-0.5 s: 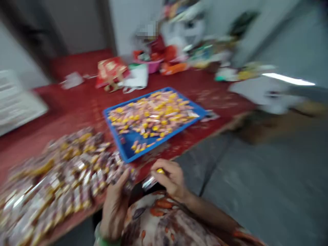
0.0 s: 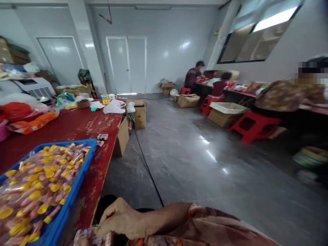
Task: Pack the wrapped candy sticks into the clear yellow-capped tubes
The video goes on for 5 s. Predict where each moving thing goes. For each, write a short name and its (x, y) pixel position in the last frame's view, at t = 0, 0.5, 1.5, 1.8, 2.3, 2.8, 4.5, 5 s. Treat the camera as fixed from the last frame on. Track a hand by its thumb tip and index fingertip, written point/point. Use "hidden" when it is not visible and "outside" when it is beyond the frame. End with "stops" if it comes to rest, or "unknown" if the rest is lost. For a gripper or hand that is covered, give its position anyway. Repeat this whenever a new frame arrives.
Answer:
bunch of printed plastic sleeves: hidden (73, 230) outside outside outside outside hidden hidden
clear yellow-capped candy tube: (109, 238) (102, 226) (73, 236) outside outside outside outside outside
right hand: (96, 233)/(101, 230) (93, 218)/(96, 223) (76, 234)/(73, 231) outside outside outside outside outside

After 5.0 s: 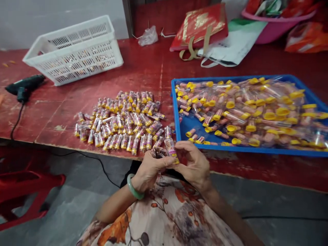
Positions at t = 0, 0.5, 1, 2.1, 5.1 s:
left hand: (176, 158)/(173, 156) (181, 159)/(171, 167) (178, 160)/(166, 169) (174, 160)/(168, 167) unknown
right hand: (170, 162)/(176, 149) (184, 166)/(185, 158) (184, 168)/(184, 161) (178, 166)/(176, 162) unknown

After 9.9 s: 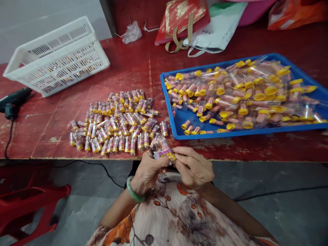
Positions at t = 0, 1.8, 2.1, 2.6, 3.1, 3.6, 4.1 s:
bunch of printed plastic sleeves: (158, 145) (106, 106) (93, 106) (154, 132) (160, 142) (154, 139) (160, 143)
clear yellow-capped candy tube: (168, 151) (108, 108) hidden hidden hidden hidden hidden
clear yellow-capped candy tube: hidden hidden hidden (184, 145) (185, 150) (190, 146) (184, 134)
left hand: (172, 157)/(168, 153) (113, 103)/(109, 108) (98, 103)/(100, 106) (164, 133)/(162, 130) (166, 140)/(166, 137) (167, 143)/(163, 134) (172, 150)/(169, 142)
right hand: (177, 158)/(172, 158) (192, 120)/(187, 122) (182, 121)/(181, 122) (181, 131)/(179, 134) (173, 141)/(171, 141) (193, 138)/(190, 136) (187, 131)/(186, 128)

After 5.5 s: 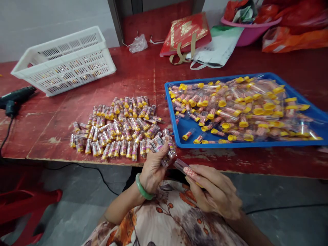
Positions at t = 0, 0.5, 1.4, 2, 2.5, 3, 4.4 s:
bunch of printed plastic sleeves: (161, 148) (161, 146) (163, 149) (163, 148) (102, 140) (89, 111) (165, 147)
clear yellow-capped candy tube: (187, 169) (181, 160) (175, 150) (174, 150) (111, 137) (94, 114) hidden
clear yellow-capped candy tube: (188, 135) (188, 135) (188, 135) (188, 135) (188, 135) hidden (180, 141)
left hand: (171, 143)/(167, 137) (171, 145)/(169, 141) (176, 153)/(173, 145) (175, 153)/(174, 147) (116, 136)/(116, 135) (88, 104)/(90, 108) (175, 148)/(171, 140)
right hand: (189, 176)/(190, 175) (181, 172)/(180, 170) (183, 162)/(181, 159) (181, 161)/(177, 162) (187, 149)/(183, 144) unknown

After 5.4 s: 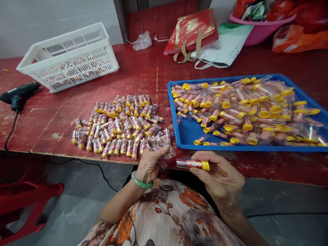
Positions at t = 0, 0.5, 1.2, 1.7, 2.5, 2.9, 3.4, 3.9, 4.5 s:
bunch of printed plastic sleeves: (159, 145) (163, 150) (160, 150) (159, 149) (160, 152) (160, 152) (158, 149) (161, 153) (163, 154)
clear yellow-capped candy tube: (193, 165) (193, 166) (186, 168) (176, 163) (192, 172) (179, 167) (178, 166) (174, 161) (175, 157)
left hand: (170, 146)/(166, 140) (172, 145)/(169, 147) (169, 144)/(165, 145) (168, 145)/(165, 145) (167, 145)/(165, 145) (167, 146)/(166, 148) (169, 150)/(165, 148) (174, 160)/(172, 153) (177, 162)/(176, 154)
right hand: (193, 166)/(198, 160) (189, 169)/(198, 167) (183, 169)/(190, 171) (182, 184)/(177, 181) (189, 174)/(197, 172) (183, 174)/(183, 177) (179, 171)/(181, 168) (178, 169)/(180, 162) (177, 169)/(181, 157)

